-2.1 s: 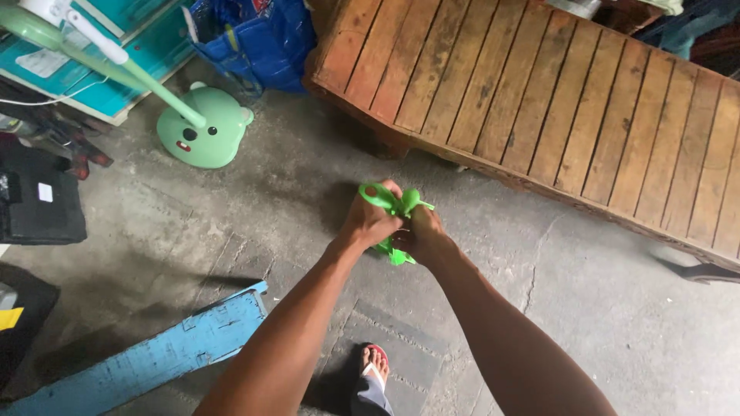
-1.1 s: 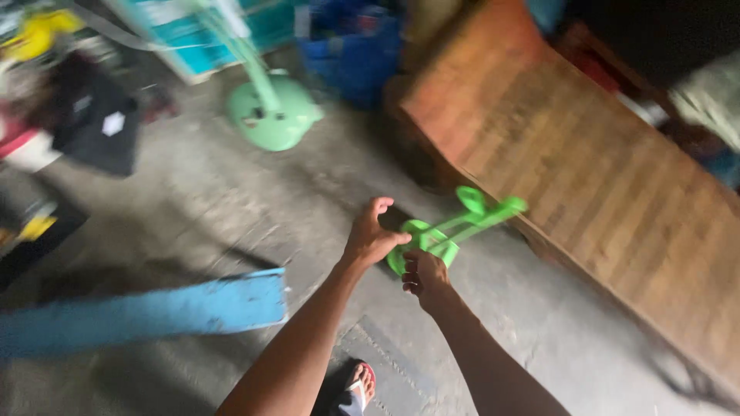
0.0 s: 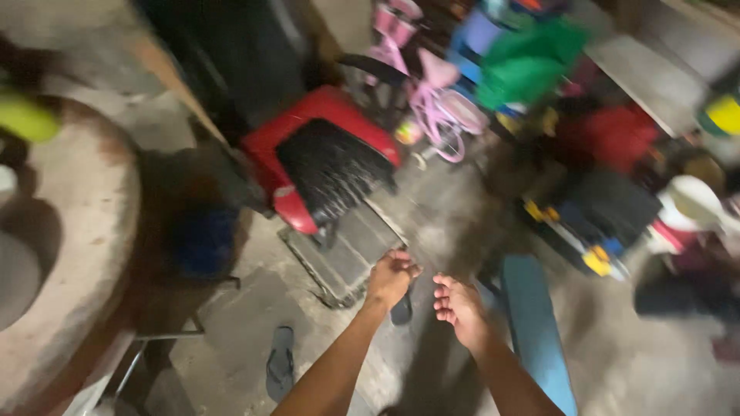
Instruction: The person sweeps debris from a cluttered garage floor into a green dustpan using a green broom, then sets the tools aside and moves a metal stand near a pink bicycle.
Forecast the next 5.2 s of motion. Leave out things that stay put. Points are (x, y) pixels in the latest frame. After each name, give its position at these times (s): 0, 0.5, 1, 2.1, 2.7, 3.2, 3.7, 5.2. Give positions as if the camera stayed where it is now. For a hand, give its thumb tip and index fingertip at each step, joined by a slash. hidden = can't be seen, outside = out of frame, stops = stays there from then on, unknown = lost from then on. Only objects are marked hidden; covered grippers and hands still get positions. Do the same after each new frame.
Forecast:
red and black office chair: (295, 127) (295, 127) (295, 127) (285, 145) (261, 151) (245, 149) (240, 148) hidden
black metal tripod stand: hidden hidden hidden hidden hidden hidden (493, 110) (535, 133)
left hand: (420, 267)/(410, 260) (310, 176)/(302, 175) (261, 167)/(230, 165) (222, 204)/(206, 216) unknown
right hand: (441, 279)/(434, 280) (347, 165)/(347, 169) (329, 102)/(337, 116) (364, 107)/(382, 100) (329, 100)/(348, 93) (328, 119)/(345, 116) (378, 118)/(388, 130) (523, 174)/(526, 190)

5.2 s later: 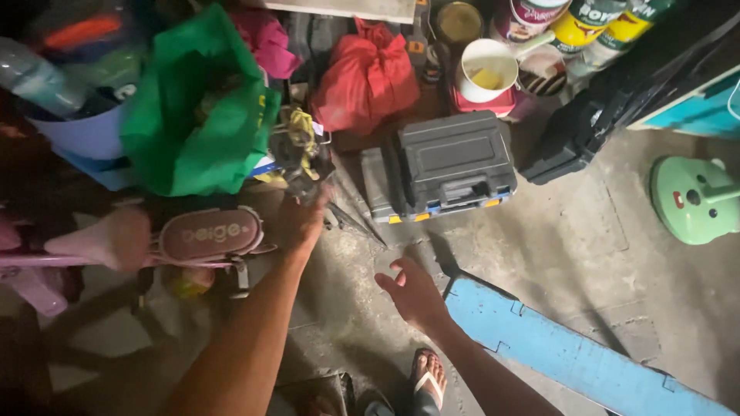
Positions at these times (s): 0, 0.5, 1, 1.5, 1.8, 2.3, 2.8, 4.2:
black metal tripod stand: (318, 191) (291, 203) (281, 180) (302, 196) (308, 188) (301, 186) (321, 205) (333, 224)
left hand: (322, 183)/(303, 191) (304, 202)/(299, 210) (287, 143)/(280, 160) (326, 174)/(326, 197) (341, 168)/(333, 184) (326, 184)/(310, 190) (335, 206)/(328, 212) (531, 345)/(513, 362)
right hand: (374, 275)/(391, 267) (385, 274)/(403, 263) (379, 265)/(390, 257) (386, 265)/(389, 264) (391, 259)/(393, 250) (395, 254)/(402, 237) (395, 248)/(401, 228) (561, 346)/(579, 337)

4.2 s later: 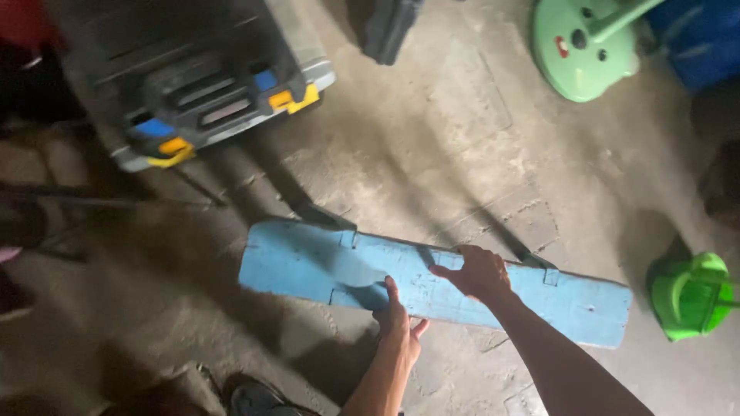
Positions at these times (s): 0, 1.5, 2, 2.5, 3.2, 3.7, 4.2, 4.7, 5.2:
blue wooden bench: (434, 283) (3, 410) outside outside outside stops
left hand: (386, 281)/(382, 303) outside outside outside unknown
right hand: (428, 269)/(455, 250) outside outside outside outside outside outside (73, 273)/(36, 252) (86, 226)/(133, 191)

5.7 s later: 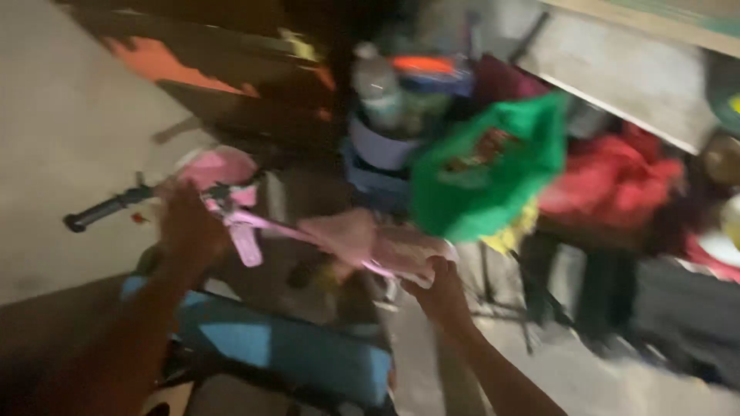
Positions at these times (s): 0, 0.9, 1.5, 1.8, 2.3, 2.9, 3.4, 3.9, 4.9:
black metal tripod stand: (515, 306) (515, 306) (515, 306) (515, 306) (515, 306) (515, 306) (500, 310) (486, 321) (399, 253)
pink child's bicycle: (306, 235) (284, 229) (288, 227) (280, 216) stops
left hand: (220, 227)/(194, 183) (132, 226)/(120, 228) (146, 225)/(127, 242) (139, 220)/(110, 227) (159, 225)/(125, 185) (514, 351)/(513, 309) (527, 337)/(518, 317) (527, 350)/(511, 350) (461, 306)/(458, 267)
right hand: (406, 285)/(431, 259) (300, 249)/(287, 235) (281, 277)/(263, 221) (349, 263)/(363, 217) (396, 284)/(411, 250) (513, 361)/(517, 364) (544, 366)/(548, 362) (544, 398)/(562, 353) (544, 343)/(533, 345)

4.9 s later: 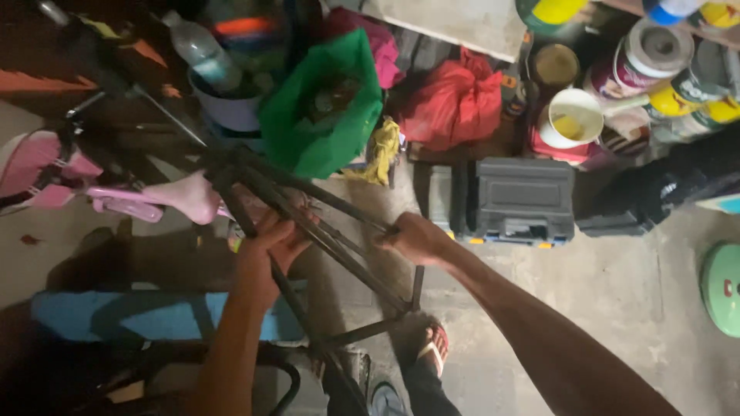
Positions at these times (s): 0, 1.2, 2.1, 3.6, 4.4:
black metal tripod stand: (272, 202) (280, 200) (311, 204) (312, 201) (225, 227)
left hand: (288, 223)/(290, 195) (313, 247)/(308, 224) (335, 271)/(329, 236) (328, 250)/(321, 237) (218, 213)/(224, 217)
right hand: (390, 241)/(384, 246) (296, 227)/(305, 239) (329, 228)/(325, 228) (334, 220)/(346, 189) (363, 243)/(387, 199)

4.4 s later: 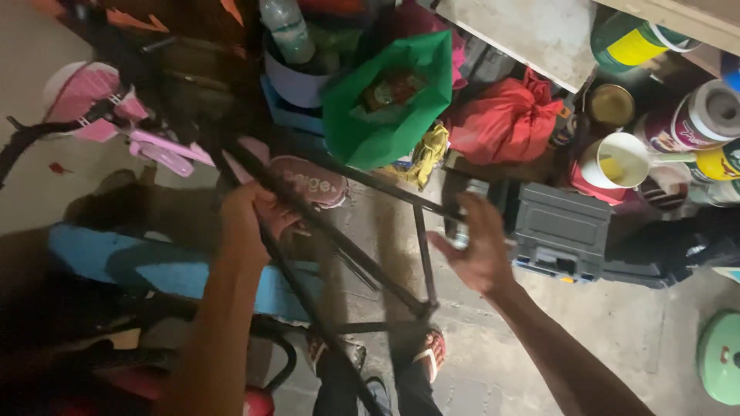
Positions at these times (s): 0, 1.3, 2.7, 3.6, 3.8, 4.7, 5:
black metal tripod stand: (277, 196) (272, 235) (217, 189) outside (3, 135) (6, 90) (28, 77)
left hand: (277, 182)/(279, 186) (277, 246)/(266, 227) (238, 228)/(216, 201) (75, 202)/(63, 167) (95, 187)/(113, 194) (80, 132)/(81, 124) (91, 122)/(88, 110)
right hand: (419, 240)/(451, 202) (384, 339)/(395, 234) (121, 222)/(105, 130) outside outside outside outside

